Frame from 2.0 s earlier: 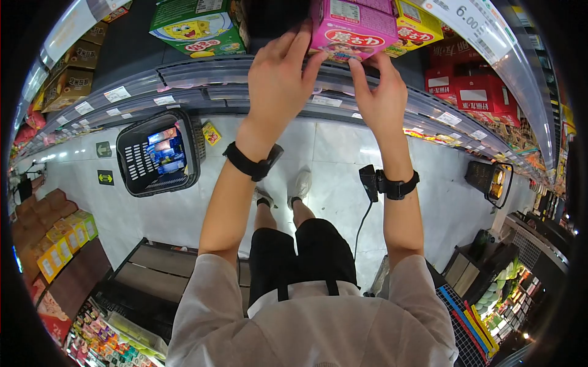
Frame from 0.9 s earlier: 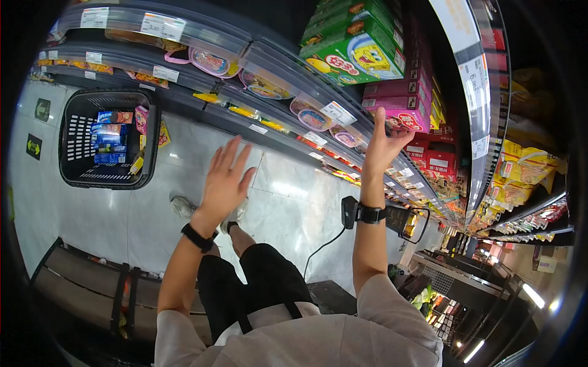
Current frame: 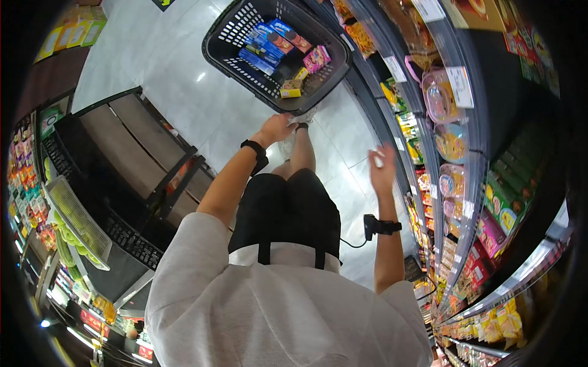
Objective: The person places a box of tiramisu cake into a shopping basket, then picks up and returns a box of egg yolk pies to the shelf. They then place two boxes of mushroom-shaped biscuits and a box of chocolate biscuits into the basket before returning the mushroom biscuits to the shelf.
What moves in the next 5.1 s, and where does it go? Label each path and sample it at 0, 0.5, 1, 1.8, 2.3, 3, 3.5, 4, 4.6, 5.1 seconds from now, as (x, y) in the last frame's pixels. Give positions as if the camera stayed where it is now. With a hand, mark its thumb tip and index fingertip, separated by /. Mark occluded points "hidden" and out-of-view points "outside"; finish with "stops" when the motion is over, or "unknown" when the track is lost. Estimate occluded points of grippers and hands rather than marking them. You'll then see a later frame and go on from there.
pink mushroom biscuit box: (316, 59) (316, 59) (313, 57) (309, 57) (309, 65) (327, 64) (337, 53) (413, 154) (415, 285) (414, 308)
yellow mushroom biscuit box: (291, 89) (291, 89) (291, 89) (292, 84) (295, 89) (299, 66) (304, 48) (378, 111) (413, 254) (433, 284)
left hand: (295, 125)/(292, 117) (262, 82)/(258, 83) (270, 82)/(268, 79) (290, 87)/(283, 82) (308, 93)/(293, 82) (301, 71)/(282, 52) (299, 84)/(273, 19) (346, 172)/(387, 74) (392, 309)/(442, 272) (424, 313)/(440, 296)
right hand: (369, 154)/(386, 143) (316, 71)/(326, 64) (308, 59)/(314, 55) (304, 63)/(310, 58) (315, 71)/(320, 60) (323, 71)/(335, 77) (320, 78)/(335, 86) (385, 199)/(403, 215) (389, 306)/(389, 313) (397, 322)/(398, 325)

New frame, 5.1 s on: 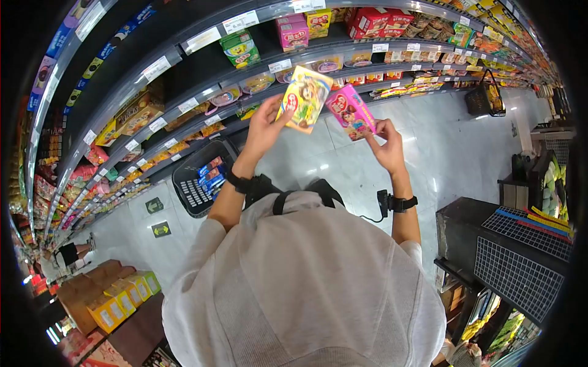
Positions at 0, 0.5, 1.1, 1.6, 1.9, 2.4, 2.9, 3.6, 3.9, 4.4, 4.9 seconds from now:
pink mushroom biscuit box: (351, 112) (365, 80) (355, 79) (375, 71) (388, 77) (390, 73) (381, 69) (380, 67) (380, 65) (374, 55) (329, 63)
yellow mushroom biscuit box: (304, 99) (319, 58) (340, 63) (343, 58) (331, 24) (318, 33) (320, 31) (316, 39) (320, 37) (322, 26) (322, 26)
left hand: (292, 113)/(285, 97) (307, 74)/(305, 57) (317, 60)/(326, 44) (344, 45)/(340, 34) (340, 28)/(335, 16) (315, 31)/(313, 26) (332, 31)/(326, 12) (323, 26)/(321, 17) (340, 26)/(329, 16) (349, 33)/(346, 28) (342, 77)/(318, 59)
right hand: (365, 133)/(376, 132) (388, 91)/(391, 85) (364, 66)/(357, 64) (386, 75)/(383, 63) (402, 81)/(395, 69) (405, 79)/(396, 66) (395, 76)/(386, 62) (394, 76)/(385, 62) (394, 74)/(385, 59) (390, 65)/(381, 51) (352, 69)/(343, 56)

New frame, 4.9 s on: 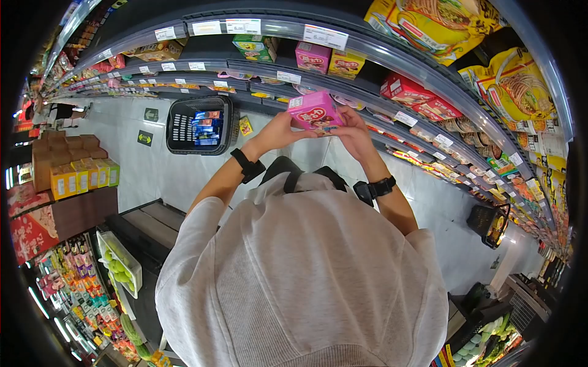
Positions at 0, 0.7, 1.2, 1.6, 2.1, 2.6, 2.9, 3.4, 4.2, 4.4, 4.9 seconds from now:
pink mushroom biscuit box: (314, 112) (307, 71) (310, 65) (311, 60) (313, 59) (312, 57) (313, 56) (313, 58) stops
left hand: (314, 134)/(308, 100) (290, 79)/(291, 63) (292, 72)/(291, 58) (295, 68)/(292, 56) (297, 63)/(296, 52) (298, 61)/(296, 51) (299, 62)/(296, 51) (298, 64)/(294, 58) (307, 76)/(299, 65) (305, 77)/(298, 61) (272, 150)/(274, 141)
right hand: (334, 131)/(336, 111) (306, 85)/(317, 73) (312, 78)/(324, 68) (312, 72)/(325, 62) (315, 66)/(326, 63) (314, 63)/(324, 61) (314, 63)/(324, 61) (315, 68)/(326, 70) (320, 79)/(328, 73) (317, 85)/(331, 71) (312, 164)/(315, 155)

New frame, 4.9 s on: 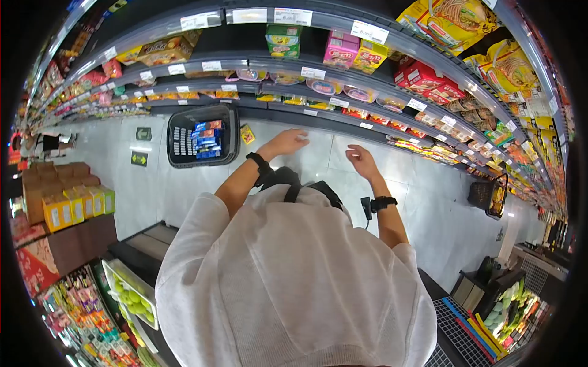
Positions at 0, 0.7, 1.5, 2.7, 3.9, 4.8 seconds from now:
yellow mushroom biscuit box: hidden (233, 139) (233, 139) (223, 141) (258, 166) (368, 102)
left hand: (307, 142)/(305, 135) (207, 143)/(208, 142) (186, 149)/(190, 152) (202, 157)/(203, 159) (245, 171)/(244, 155) (364, 111)/(354, 88)
right hand: (345, 154)/(346, 145) (229, 150)/(230, 151) (199, 130)/(212, 129) (219, 145)/(224, 143) (262, 186)/(270, 168) (371, 125)/(387, 119)

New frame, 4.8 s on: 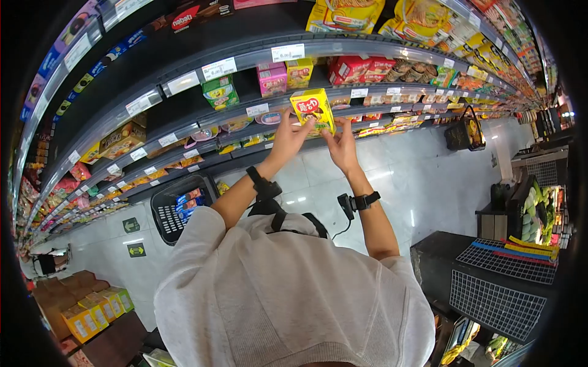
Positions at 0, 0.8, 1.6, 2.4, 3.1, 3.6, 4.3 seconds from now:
yellow mushroom biscuit box: (313, 113) (327, 69) (327, 70) (327, 69) hidden hidden hidden
left hand: (312, 123)/(296, 107) (327, 83)/(316, 77) (323, 79)/(311, 77) (326, 69)/(323, 64) (320, 60)/(318, 58) (326, 53)/(319, 51) (316, 64)/(312, 62)
right hand: (324, 132)/(335, 120) (330, 81)/(336, 73) (334, 67)/(321, 75) (332, 64)/(316, 66) (336, 63)/(316, 69) (326, 53)/(313, 51) (326, 59)/(312, 63)

